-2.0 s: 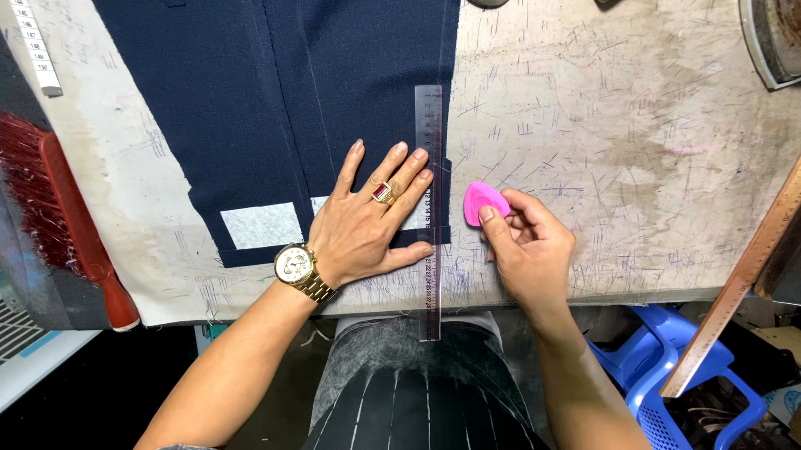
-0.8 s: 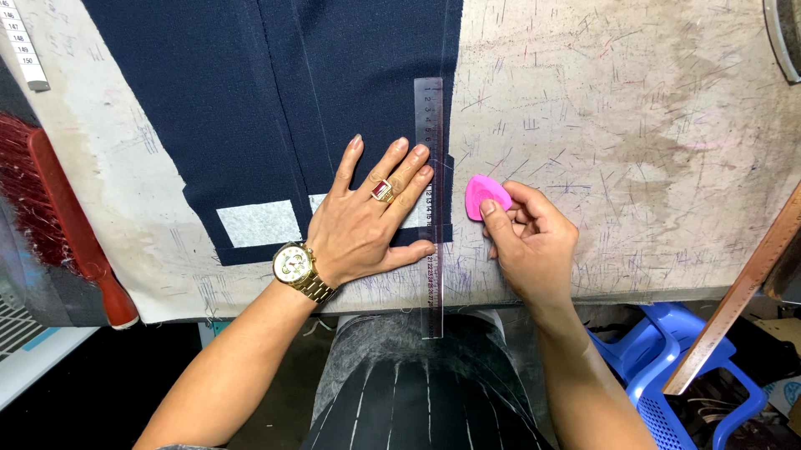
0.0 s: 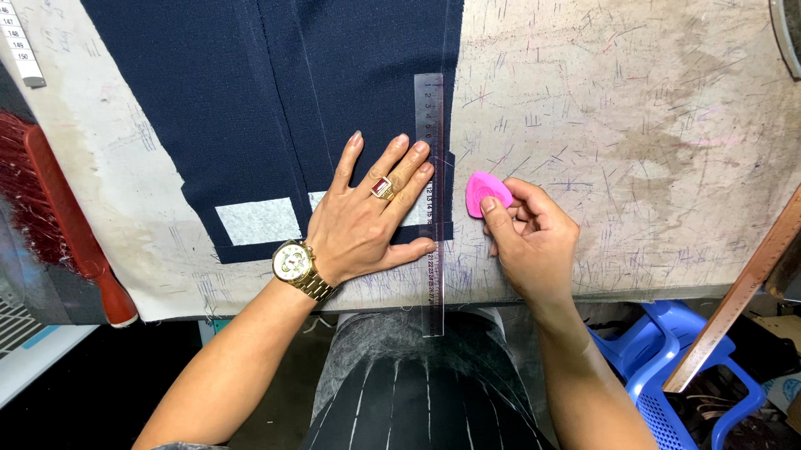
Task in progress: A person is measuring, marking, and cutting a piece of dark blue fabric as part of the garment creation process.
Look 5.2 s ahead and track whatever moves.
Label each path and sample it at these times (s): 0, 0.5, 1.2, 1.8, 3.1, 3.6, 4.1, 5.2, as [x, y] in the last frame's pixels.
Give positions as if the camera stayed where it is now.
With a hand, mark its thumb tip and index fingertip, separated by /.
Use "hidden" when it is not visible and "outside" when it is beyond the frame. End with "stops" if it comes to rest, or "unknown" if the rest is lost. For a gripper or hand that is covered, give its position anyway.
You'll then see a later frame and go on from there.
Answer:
clear plastic ruler: hidden hidden [432, 205] [432, 206] [397, 219] [146, 213] [125, 200] [125, 200]
pink tailor's chalk: [487, 194] [486, 193] [485, 193] [461, 154] [650, 226] [649, 230] stops
large tailor's scissors: hidden hidden hidden hidden outside outside outside [558, 205]
right hand: [488, 202]/[501, 180] [488, 202]/[500, 181] [487, 202]/[501, 179] [461, 158]/[476, 139] [651, 240]/[674, 232] [662, 261]/[657, 262] [532, 262]/[537, 256] [519, 283]/[535, 258]

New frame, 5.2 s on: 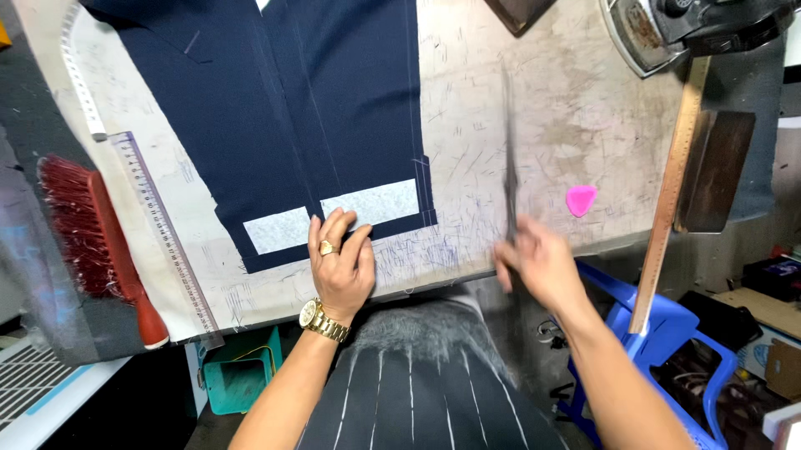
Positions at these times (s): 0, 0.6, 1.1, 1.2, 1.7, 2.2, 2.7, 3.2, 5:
dark blue fabric piece: [294, 106] [294, 106] [294, 106] [294, 106] [294, 106] [294, 106] [294, 106] [294, 106] outside
large tailor's scissors: [511, 181] [451, 300] [452, 301] [451, 300] [450, 301] [451, 301] [452, 300] [492, 297] [511, 151]
left hand: [365, 234]/[368, 226] [422, 223]/[419, 203] [414, 220]/[422, 220] [415, 220]/[422, 222] [416, 220]/[423, 221] [416, 221]/[423, 220] [416, 221]/[425, 219] [454, 277]/[459, 235] unknown
right hand: [494, 241]/[503, 224] [460, 358]/[441, 342] [444, 355]/[439, 342] [443, 351]/[437, 348] [440, 351]/[439, 345] [442, 352]/[441, 348] [443, 350]/[442, 350] [486, 368]/[469, 344] outside

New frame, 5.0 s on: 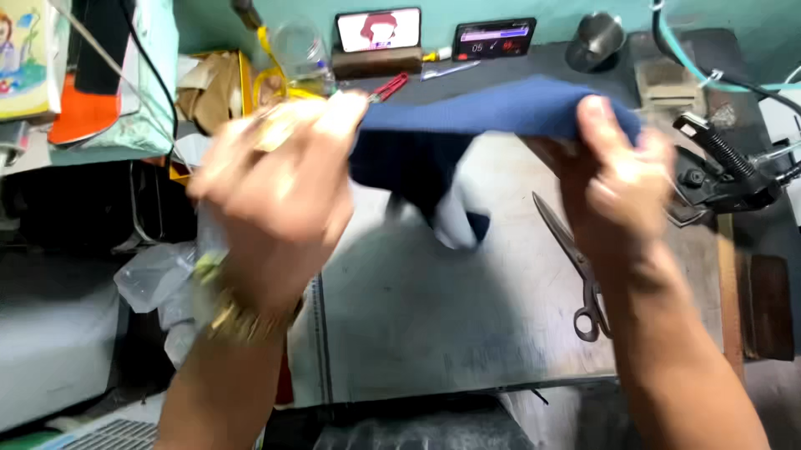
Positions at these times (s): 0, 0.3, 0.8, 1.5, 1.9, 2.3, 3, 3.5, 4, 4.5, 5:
dark blue fabric piece: [444, 144] [492, 162] [465, 221] [474, 250] stops
large tailor's scissors: [579, 269] [579, 269] [579, 269] [590, 314] [578, 414] [559, 399] [557, 402] [556, 402] [556, 405] [644, 391] [614, 247]
left hand: [331, 101]/[351, 109] [414, 262]/[422, 256] [456, 346]/[461, 328] [509, 330]/[517, 315] [515, 324]/[520, 318] [513, 323]/[516, 318] [511, 324]/[514, 317] [511, 323]/[514, 317] [512, 324]/[515, 318] [592, 410]/[572, 396] [514, 368]/[512, 363]
right hand: [561, 109]/[548, 110] [540, 228]/[543, 229] [540, 325]/[544, 313] [604, 365]/[613, 340] outside [565, 449]/[550, 444] outside/[551, 447] [555, 448]/[550, 444] outside [645, 449]/[627, 421] [596, 290]/[615, 276]

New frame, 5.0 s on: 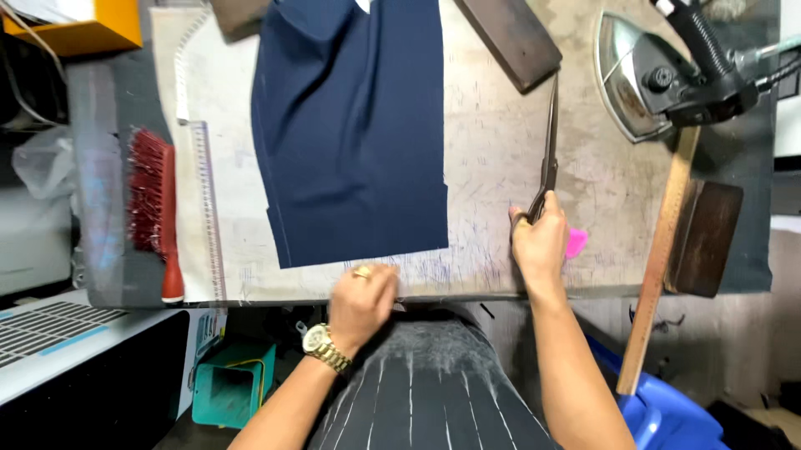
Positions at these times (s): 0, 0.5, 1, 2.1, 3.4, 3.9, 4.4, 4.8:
dark blue fabric piece: [354, 125] [350, 133] [187, 240] [358, 93] [356, 79] [356, 79] [356, 88] [354, 87]
large tailor's scissors: [549, 169] [561, 137] [563, 147] stops
left hand: [404, 288]/[404, 283] [386, 251]/[385, 247] outside [325, 63]/[316, 27] [324, 164]/[332, 151] [408, 85]/[427, 83] [406, 145]/[418, 122] [459, 137]/[461, 114]
right hand: [515, 214]/[538, 201] [521, 198]/[540, 174] [439, 238]/[408, 217] [392, 90]/[392, 64] [422, 225]/[425, 213] [443, 206]/[447, 199] [494, 171]/[502, 161] [542, 138]/[549, 125]

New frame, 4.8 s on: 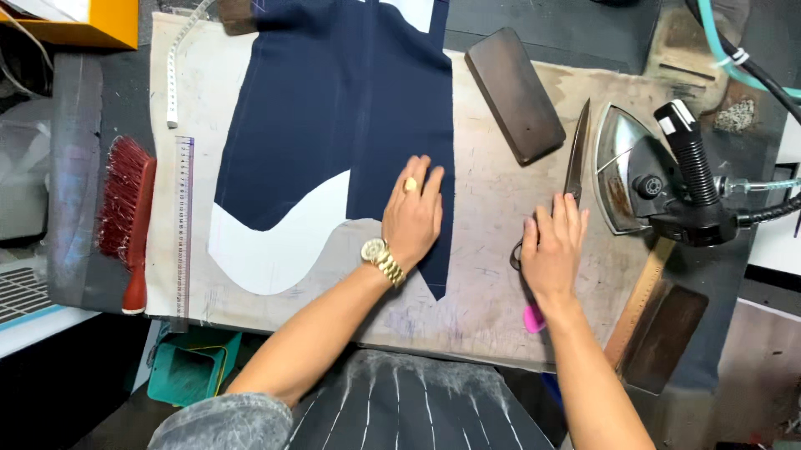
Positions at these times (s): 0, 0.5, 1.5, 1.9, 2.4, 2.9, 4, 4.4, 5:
dark wooden pressing block: [514, 96] [525, 103] [468, 250] [303, 226] [275, 246] [282, 257] [362, 217] [320, 181] [349, 179]
steam iron: [661, 179] [661, 179] [661, 179] [649, 174] [608, 188] [424, 156] [466, 175] [391, 206] [383, 219]
left hand: [446, 205]/[452, 183] [525, 84]/[534, 76] [477, 275]/[435, 237] [338, 246]/[283, 234] [300, 269]/[245, 250] [295, 286]/[244, 258] [375, 243]/[327, 218] [312, 198]/[292, 164] [319, 212]/[324, 176]
right hand: [528, 220]/[537, 209] [460, 251]/[460, 240] [642, 216]/[671, 197] [665, 201]/[688, 159] [609, 151]/[617, 160] [399, 124]/[435, 128] [449, 161]/[470, 143] [374, 227]/[377, 197] [361, 255]/[385, 230]

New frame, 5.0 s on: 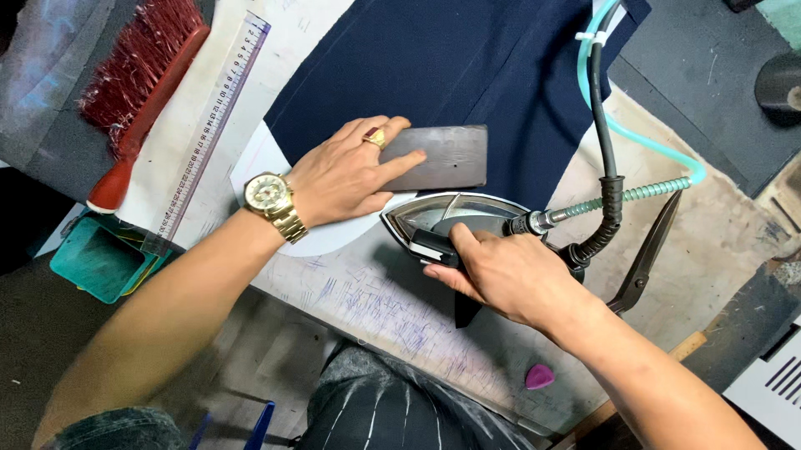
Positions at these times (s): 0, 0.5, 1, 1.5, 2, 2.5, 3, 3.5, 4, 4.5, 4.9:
clear plastic ruler: [208, 132] [208, 132] [208, 132] [208, 132] [208, 132] [208, 132] [208, 132] [208, 132] [208, 132] [212, 109] [198, 147]
pink tailor's chalk: [539, 376] [539, 376] [539, 376] [539, 376] [539, 376] [539, 376] [539, 376] [539, 376] [537, 374] [528, 388] [296, 290]
dark wooden pressing block: [423, 159] [419, 209] stops
steam iron: [466, 238] [489, 313] [492, 377] [677, 372] [739, 293] [781, 240] outside outside hidden hidden hidden
left hand: [389, 191]/[415, 153] [400, 256]/[422, 215] [388, 258]/[394, 236] [338, 306]/[344, 288] [349, 338]/[352, 322] [364, 326]/[370, 310] [407, 335]/[417, 319] [368, 341]/[375, 322] [286, 296]/[291, 276] [186, 159]/[165, 153] [184, 150]/[179, 154]
right hand: [434, 273]/[465, 252] [446, 361]/[488, 339] [441, 416]/[477, 393] [689, 360]/[684, 364] unknown

